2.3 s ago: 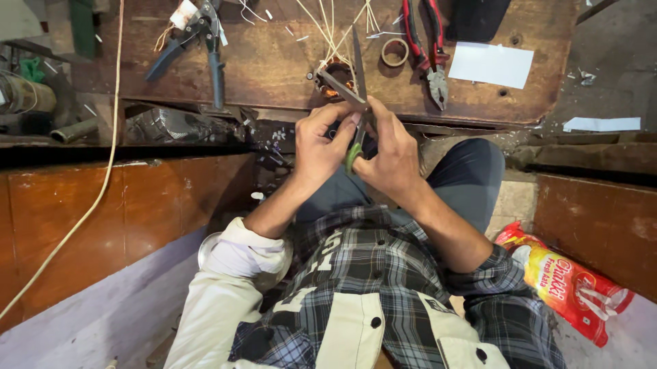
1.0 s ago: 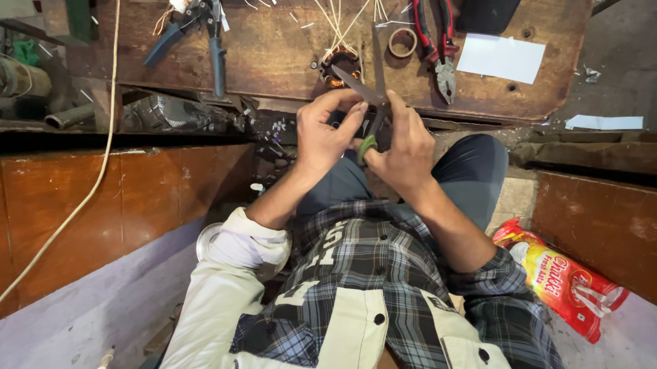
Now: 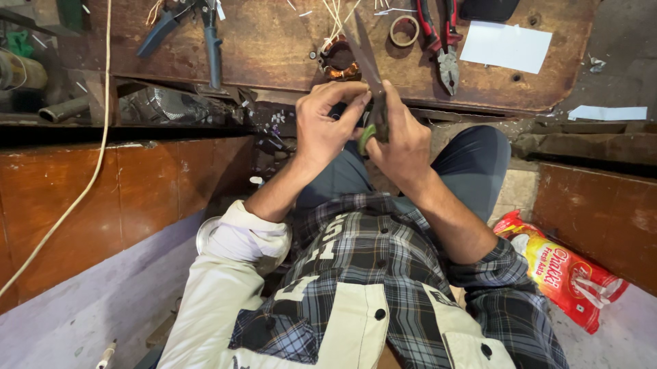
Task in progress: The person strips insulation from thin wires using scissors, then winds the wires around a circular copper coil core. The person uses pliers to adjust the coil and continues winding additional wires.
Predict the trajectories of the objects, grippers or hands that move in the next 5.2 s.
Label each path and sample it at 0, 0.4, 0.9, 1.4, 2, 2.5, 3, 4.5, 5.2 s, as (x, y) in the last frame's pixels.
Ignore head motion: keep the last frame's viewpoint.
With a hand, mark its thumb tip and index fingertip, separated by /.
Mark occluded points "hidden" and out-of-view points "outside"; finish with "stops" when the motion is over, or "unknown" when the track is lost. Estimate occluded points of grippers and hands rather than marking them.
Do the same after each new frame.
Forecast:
green-handled scissors: (377, 97) (393, 105) (406, 103) (364, 115) (368, 96) (372, 93) (394, 99) (391, 93) (383, 88)
cream insulation sleeve: hidden (365, 67) (363, 60) (349, 75) (357, 91) (365, 95) (367, 63) (390, 58) (369, 102)
left hand: (364, 98)/(364, 89) (361, 91)/(358, 85) (357, 88)/(358, 78) (348, 91)/(333, 53) (358, 101)/(352, 65) (362, 106)/(360, 69) (363, 92)/(360, 73) (382, 106)/(380, 68) (365, 58)/(369, 57)
right hand: (358, 128)/(393, 80) (352, 149)/(403, 96) (368, 149)/(401, 94) (345, 171)/(366, 105) (338, 149)/(375, 83) (342, 143)/(379, 79) (349, 141)/(397, 90) (379, 125)/(399, 79) (351, 131)/(399, 79)

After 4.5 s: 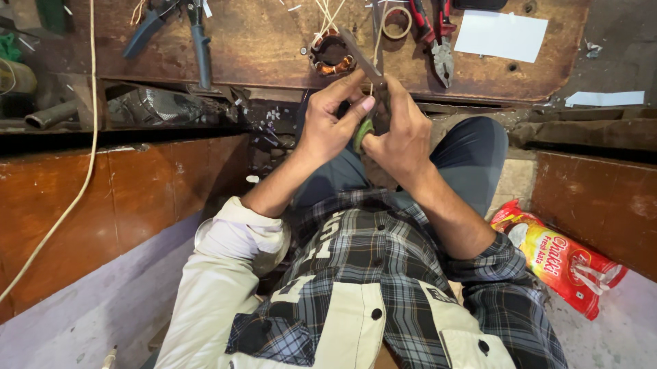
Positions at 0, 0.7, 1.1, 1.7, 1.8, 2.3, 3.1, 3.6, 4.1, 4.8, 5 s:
green-handled scissors: (379, 87) (371, 82) (376, 83) (376, 85) (377, 85) (372, 85) (377, 83) (375, 86) (399, 83) (522, 38) (522, 38)
cream insulation sleeve: (377, 51) (358, 96) (364, 97) (365, 98) (366, 101) (366, 100) (371, 99) (371, 99) (321, 84) (325, 115) (319, 118)
left hand: (371, 100)/(367, 62) (351, 52)/(355, 51) (349, 51)/(355, 50) (349, 55)/(352, 54) (348, 54)/(352, 54) (342, 53)/(348, 58) (350, 71)/(361, 64) (346, 72)/(361, 72) (374, 76)/(376, 63) (362, 192)/(385, 149) (352, 219)/(355, 148)
right hand: (369, 120)/(386, 72) (340, 127)/(386, 72) (346, 125)/(391, 72) (345, 134)/(390, 73) (344, 134)/(390, 73) (347, 134)/(389, 73) (350, 132)/(394, 70) (352, 127)/(392, 72) (371, 130)/(417, 74) (360, 160)/(364, 146) (349, 161)/(352, 152)

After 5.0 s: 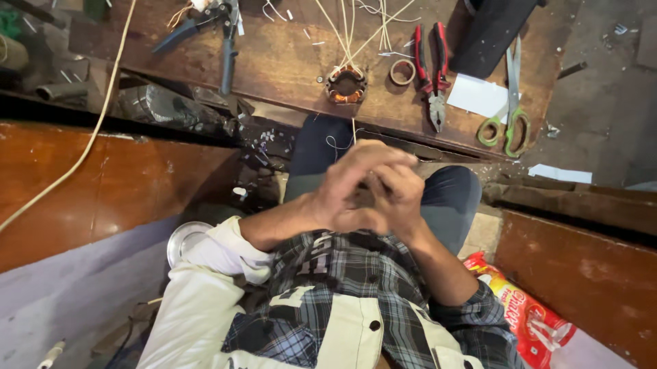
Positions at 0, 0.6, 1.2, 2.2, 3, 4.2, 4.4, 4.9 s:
cream insulation sleeve: (354, 133) (362, 162) (384, 155) (406, 127) (411, 134) (377, 156) (381, 150) (381, 150)
left hand: (387, 221)/(397, 159) (408, 252)/(422, 247) (460, 279)/(475, 272) (504, 225)/(518, 216) (388, 171)/(385, 148) (355, 114)/(340, 73) (361, 142)/(359, 122) (430, 197)/(441, 187)
right hand: (364, 179)/(368, 171) (375, 177)/(378, 161) (382, 130)/(384, 121) (375, 96)/(377, 90) (373, 101)/(374, 96) (370, 121)/(369, 107) (406, 171)/(399, 167) (491, 247)/(483, 238)

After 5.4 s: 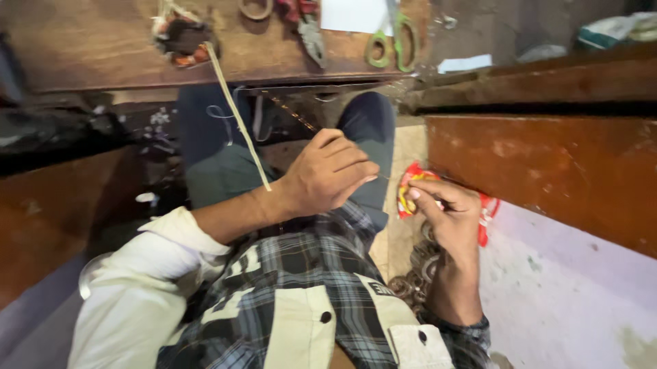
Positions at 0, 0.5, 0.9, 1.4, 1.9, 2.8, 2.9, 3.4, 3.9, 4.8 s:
green-handled scissors: (395, 23) (395, 23) (395, 23) (395, 23) (395, 23) (395, 23) (395, 23) (396, 41) (381, 156) (378, 29)
thin copper wire: (313, 128) (339, 170) (319, 125) (323, 142) (384, 156) (368, 147) (378, 153) (369, 123) (360, 92) hidden
left hand: (369, 181)/(372, 169) (287, 176)/(285, 167) (389, 177)/(394, 163) (400, 180)/(402, 172) (371, 160)/(371, 155) (345, 158)/(343, 154) (351, 165)/(348, 161) (375, 163)/(372, 156) (340, 88)/(336, 83) (348, 159)/(348, 151)
right hand: (414, 193)/(413, 184) (394, 175)/(393, 167) (409, 182)/(410, 173) (416, 179)/(419, 173) (400, 168)/(417, 146) (427, 126)/(430, 115) (434, 102)/(438, 84) (385, 71)/(417, 23) (372, 192)/(382, 143) (315, 148)/(289, 126)

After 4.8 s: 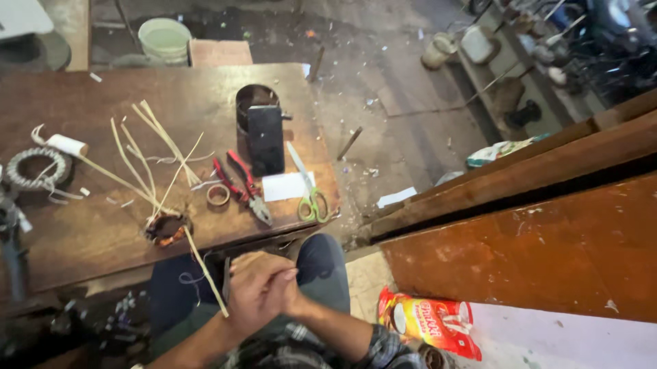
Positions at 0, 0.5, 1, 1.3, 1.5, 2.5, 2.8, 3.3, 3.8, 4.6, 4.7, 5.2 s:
cream insulation sleeve: (167, 141) (167, 141) (167, 141) (167, 141) (167, 141) (152, 141) (209, 169) (240, 204) (304, 215) (405, 224) (431, 237) (431, 216)
cream insulation sleeve: (163, 144) (163, 144) (163, 144) (163, 144) (163, 144) (162, 141) (220, 167) (248, 201) (286, 202) (290, 190) stops
thin copper wire: hidden hidden (256, 230) (254, 243) (257, 249) (266, 275) (269, 283) hidden hidden (349, 251) (360, 245) (367, 244)
left hand: (287, 269)/(284, 263) (255, 243)/(251, 235) (238, 242)/(235, 238) (234, 249)/(230, 244) (240, 276)/(241, 272) (268, 309)/(261, 307) (257, 298)/(253, 296) (279, 242)/(279, 238) (238, 191)/(235, 189) (344, 241)/(342, 235) (351, 246)/(349, 240) (361, 251)/(362, 241)
right hand: (264, 270)/(242, 261) (267, 217)/(261, 211) (282, 188)/(277, 184) (329, 158)/(328, 155) (350, 133)/(350, 131) (188, 175)/(198, 170) (247, 188)/(253, 191) (294, 242)/(286, 220) (351, 255)/(338, 234) (361, 253)/(356, 249) (375, 245)/(371, 239) (386, 239)/(381, 233)

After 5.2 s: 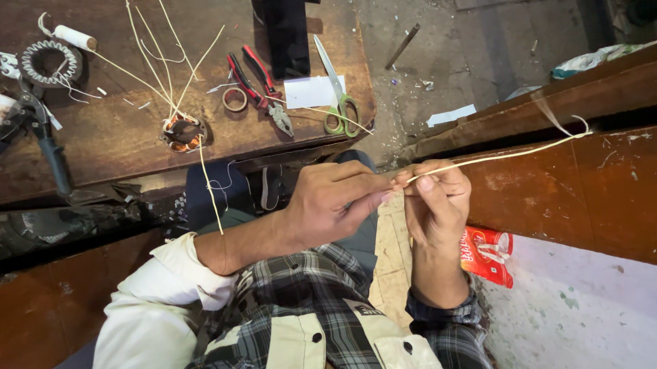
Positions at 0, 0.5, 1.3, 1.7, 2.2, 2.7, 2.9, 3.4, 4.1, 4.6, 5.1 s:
cream insulation sleeve: (495, 158) (485, 158) (437, 158) (392, 137) (325, 118) (317, 113) (310, 109) (294, 109) (291, 109) (288, 99) (282, 98)
thin copper wire: (396, 188) (387, 183) (341, 174) (318, 169) (283, 161) (266, 160) (262, 157) (247, 155) (241, 161) (242, 148) hidden
left hand: (388, 195)/(389, 184) (381, 189)/(382, 178) (332, 180)/(327, 168) (312, 174)/(304, 162) (284, 168)/(276, 158) (266, 167)/(259, 158) (263, 166)/(255, 155) (242, 162)/(236, 154) (259, 171)/(242, 143) (236, 158)/(231, 153) (260, 145)/(240, 117)
right hand: (426, 181)/(420, 172) (409, 182)/(407, 171) (371, 170)/(372, 164) (349, 163)/(348, 159) (312, 158)/(309, 154) (296, 155)/(294, 150) (291, 155)/(289, 150) (274, 152)/(273, 148) (266, 164)/(264, 157) (261, 148)/(259, 143) (258, 159)/(257, 155)

